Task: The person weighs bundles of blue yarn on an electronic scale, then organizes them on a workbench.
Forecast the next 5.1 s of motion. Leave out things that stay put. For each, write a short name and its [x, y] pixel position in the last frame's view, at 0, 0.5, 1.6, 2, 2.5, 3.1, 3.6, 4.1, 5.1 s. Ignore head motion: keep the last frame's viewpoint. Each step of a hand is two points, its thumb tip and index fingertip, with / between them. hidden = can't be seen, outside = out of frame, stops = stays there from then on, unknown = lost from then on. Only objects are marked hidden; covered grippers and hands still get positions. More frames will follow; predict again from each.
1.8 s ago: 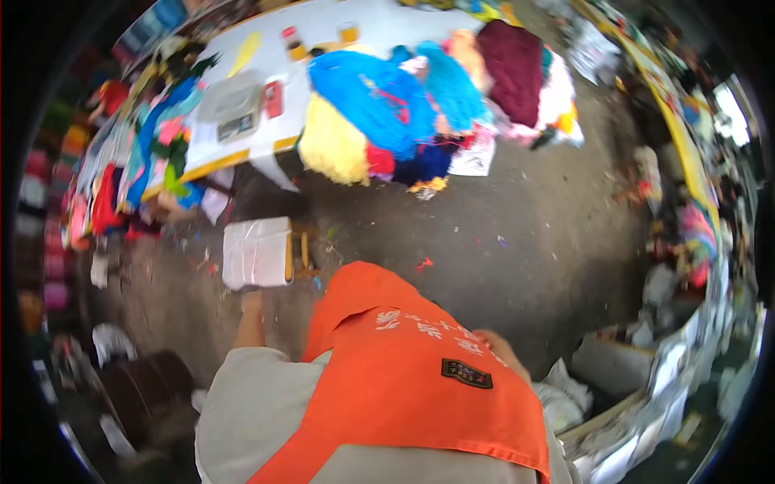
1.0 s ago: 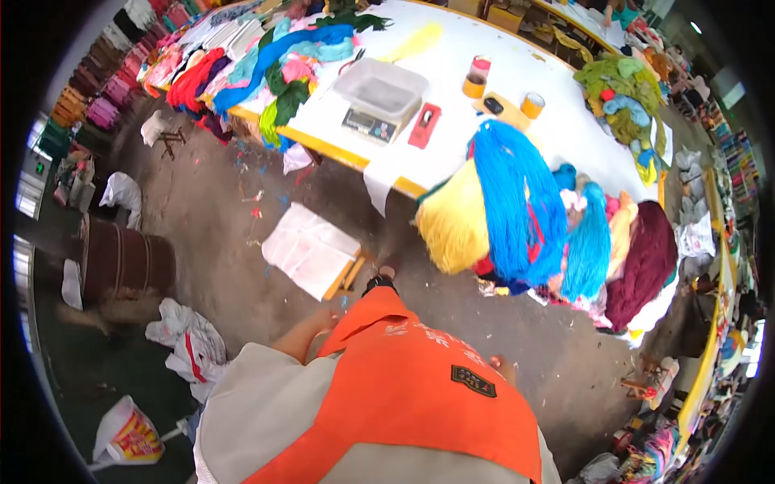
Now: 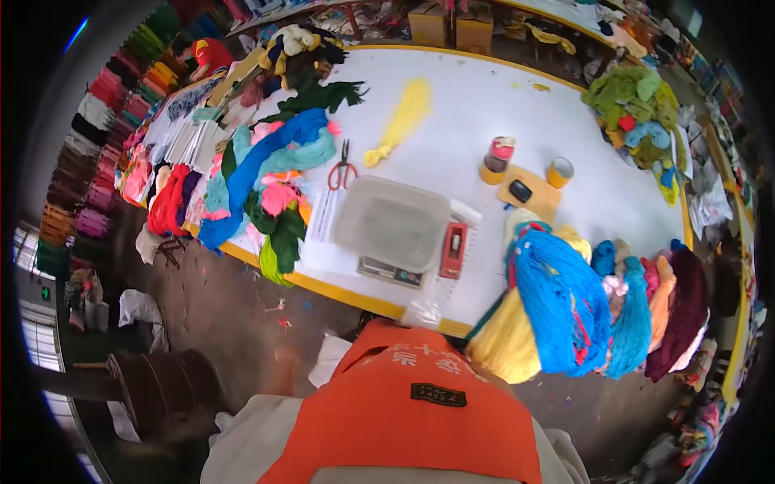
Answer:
red tape dispenser: [453, 249] [453, 249] [453, 249] [453, 249] [453, 249] [453, 249] [453, 249] [455, 256] [478, 238]
left hand: [304, 350]/[299, 346] [306, 247]/[308, 223] [307, 252]/[310, 232] [304, 256]/[302, 243] [249, 460]/[250, 470] [267, 443]/[267, 453] [381, 350]/[391, 341] [398, 331]/[412, 320] [399, 332]/[405, 330]
right hand: [472, 381]/[471, 378] [382, 337]/[385, 331] [388, 319]/[393, 310] [383, 331]/[391, 321] [379, 348]/[385, 337] [380, 339]/[386, 329] [406, 357]/[407, 354] [437, 279]/[460, 268] [468, 258]/[481, 250]

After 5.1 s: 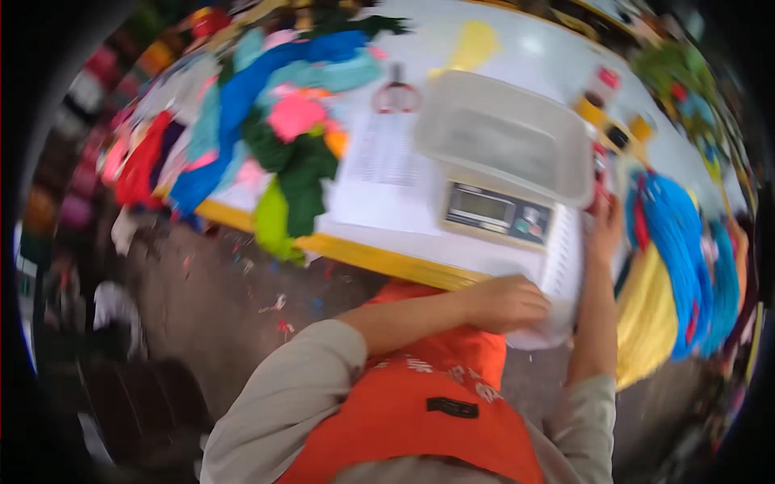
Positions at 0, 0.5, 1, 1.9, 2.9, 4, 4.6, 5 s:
large blue yarn hank: [240, 97] [240, 97] [247, 107] [172, 246] [256, 215] [199, 135] [184, 210] [198, 222]
left hand: [528, 323]/[540, 316] [250, 117]/[234, 95] [236, 114]/[228, 109] [135, 395]/[100, 327] [123, 264]/[218, 290] [64, 230]/[112, 209] [34, 205]/[57, 138] unknown
right hand: [604, 198]/[608, 194] [604, 198]/[604, 195] [605, 199]/[605, 195] [131, 321]/[103, 292] [293, 308]/[298, 277] [435, 253]/[439, 273] [349, 319]/[357, 308] [376, 358]/[399, 350]

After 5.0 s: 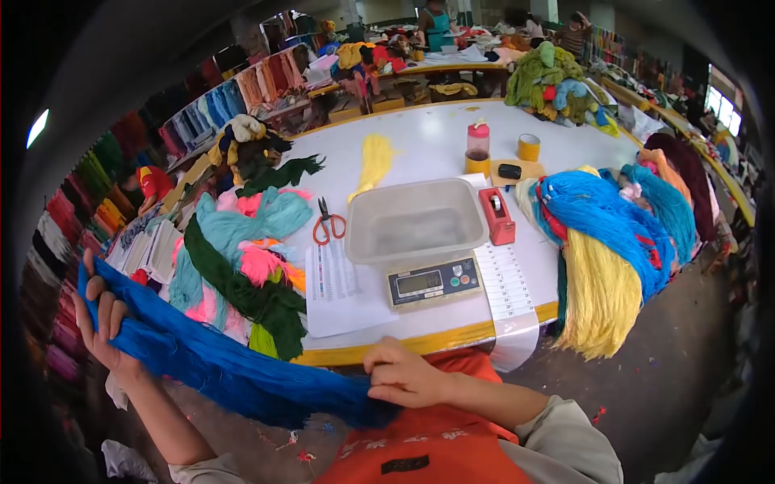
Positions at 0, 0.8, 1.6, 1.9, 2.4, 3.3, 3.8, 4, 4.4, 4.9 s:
large blue yarn hank: [206, 357] [216, 359] [335, 341] [338, 340] [333, 337] stops
left hand: [75, 295]/[88, 251] [122, 347]/[145, 257] [365, 325]/[365, 319] [371, 324]/[371, 321] [364, 322]/[367, 318] [363, 320]/[367, 316] stops
right hand: [372, 396]/[387, 387] outside [269, 433]/[271, 441] [247, 379]/[249, 394] [388, 315]/[378, 314] [405, 321]/[396, 315] stops

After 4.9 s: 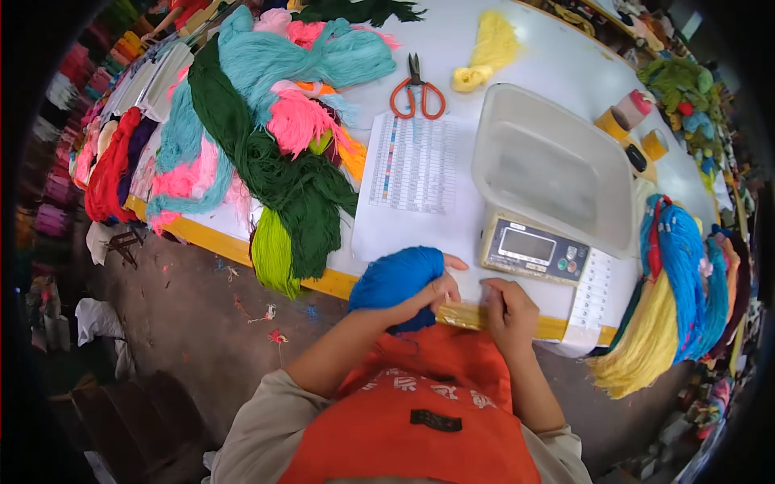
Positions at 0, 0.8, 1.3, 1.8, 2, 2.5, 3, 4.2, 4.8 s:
large blue yarn hank: [397, 281] [415, 366] [419, 373] [301, 335] [293, 328] [285, 322] [209, 351] [186, 355] [154, 432]
thin blue yarn bundle: hidden hidden hidden [555, 342] [562, 330] [607, 344] [688, 377] [567, 190] [567, 190]
left hand: [451, 281]/[462, 270] [474, 384]/[493, 354] [443, 397]/[467, 376] [162, 254]/[170, 268] [152, 255]/[160, 271] [127, 282]/[130, 298] [129, 354]/[130, 280] [60, 302]/[74, 298] unknown
right hand: [496, 292]/[493, 283] [483, 373]/[485, 366] [495, 394]/[483, 396] [640, 375]/[629, 387] [665, 364]/[656, 370] [679, 391]/[681, 387] unknown

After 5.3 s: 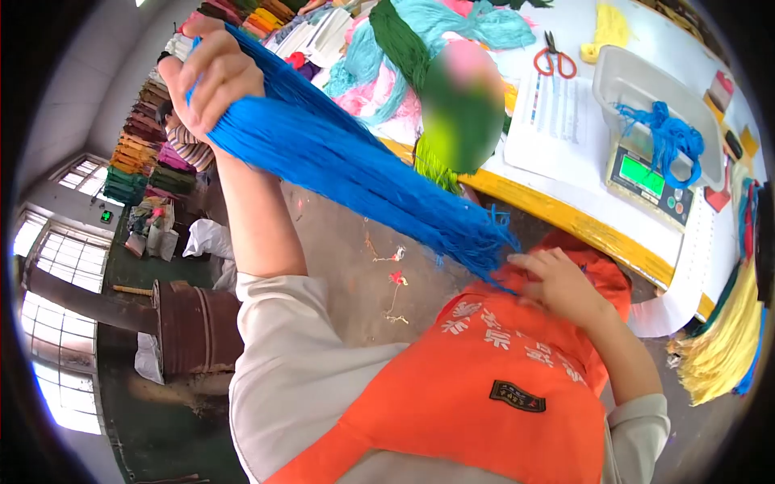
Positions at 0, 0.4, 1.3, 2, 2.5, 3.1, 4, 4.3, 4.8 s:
large blue yarn hank: [327, 151] [445, 182] [507, 222] [540, 219] [551, 223] [356, 183] [589, 264] [593, 268] [584, 271]
thin blue yarn bundle: [668, 139] [668, 139] [674, 135] [612, 254] [619, 258] [676, 330] [639, 314] stops
left hand: [158, 68]/[189, 30] [325, 107]/[399, 82] [542, 232]/[545, 252] [601, 228]/[607, 244] [598, 227]/[601, 238] [302, 131]/[318, 116] [621, 293]/[637, 286] [624, 297]/[637, 291] [616, 298]/[625, 294]
right hand: [521, 300]/[526, 289] [507, 233]/[508, 205] [713, 209]/[716, 199] [608, 236]/[597, 230] [630, 243]/[619, 241] [721, 409]/[717, 412] [699, 293]/[707, 278] [698, 294]/[705, 281] [694, 304]/[701, 298]

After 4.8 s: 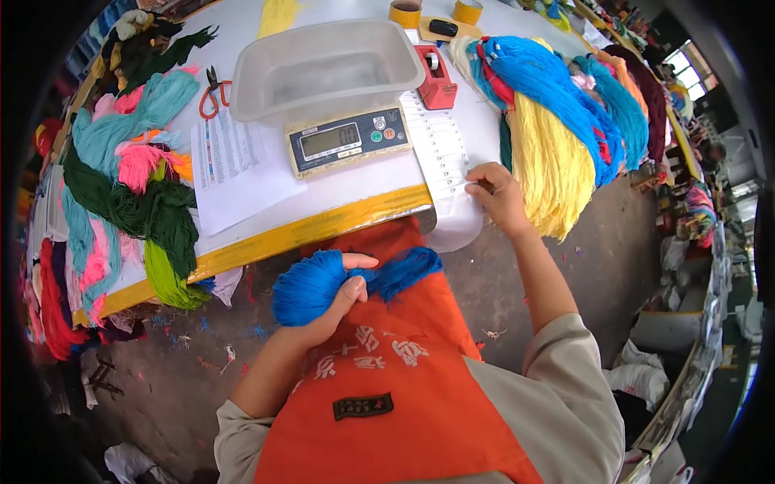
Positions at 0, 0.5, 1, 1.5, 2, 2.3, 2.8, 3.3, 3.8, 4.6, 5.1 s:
large blue yarn hank: [309, 288] [308, 285] [285, 303] [283, 282] [273, 283] [178, 299] [128, 340] [149, 311] [177, 292] [165, 329] [129, 353]
thin blue yarn bundle: [403, 272] [381, 280] [348, 299] [340, 289] [334, 275] [313, 289] [282, 340] stops
thin blue yarn bundle: hidden hidden hidden hidden hidden hidden hidden [177, 269] [201, 241] [388, 251] [459, 255]
small white number label: [470, 184] [404, 267] [354, 244] [370, 273] [369, 247] [248, 296] [382, 304] stops
left hand: [359, 280]/[369, 265] [365, 284]/[364, 232] [342, 275]/[331, 232] [339, 279]/[342, 296] [328, 263]/[328, 252] [182, 305]/[209, 301] [120, 328]/[134, 284] [138, 321]/[186, 232] [206, 271]/[215, 212] [61, 320]/[63, 320] [72, 356]/[75, 344]
right hand: [471, 190]/[474, 180] [417, 254]/[414, 250] [350, 256]/[335, 230] [350, 282]/[345, 278] [352, 269]/[344, 241] [467, 250]/[469, 251] [430, 279]/[418, 272] [209, 283]/[211, 274] [232, 263]/[231, 253] [487, 210]/[492, 229] [544, 210]/[542, 224]

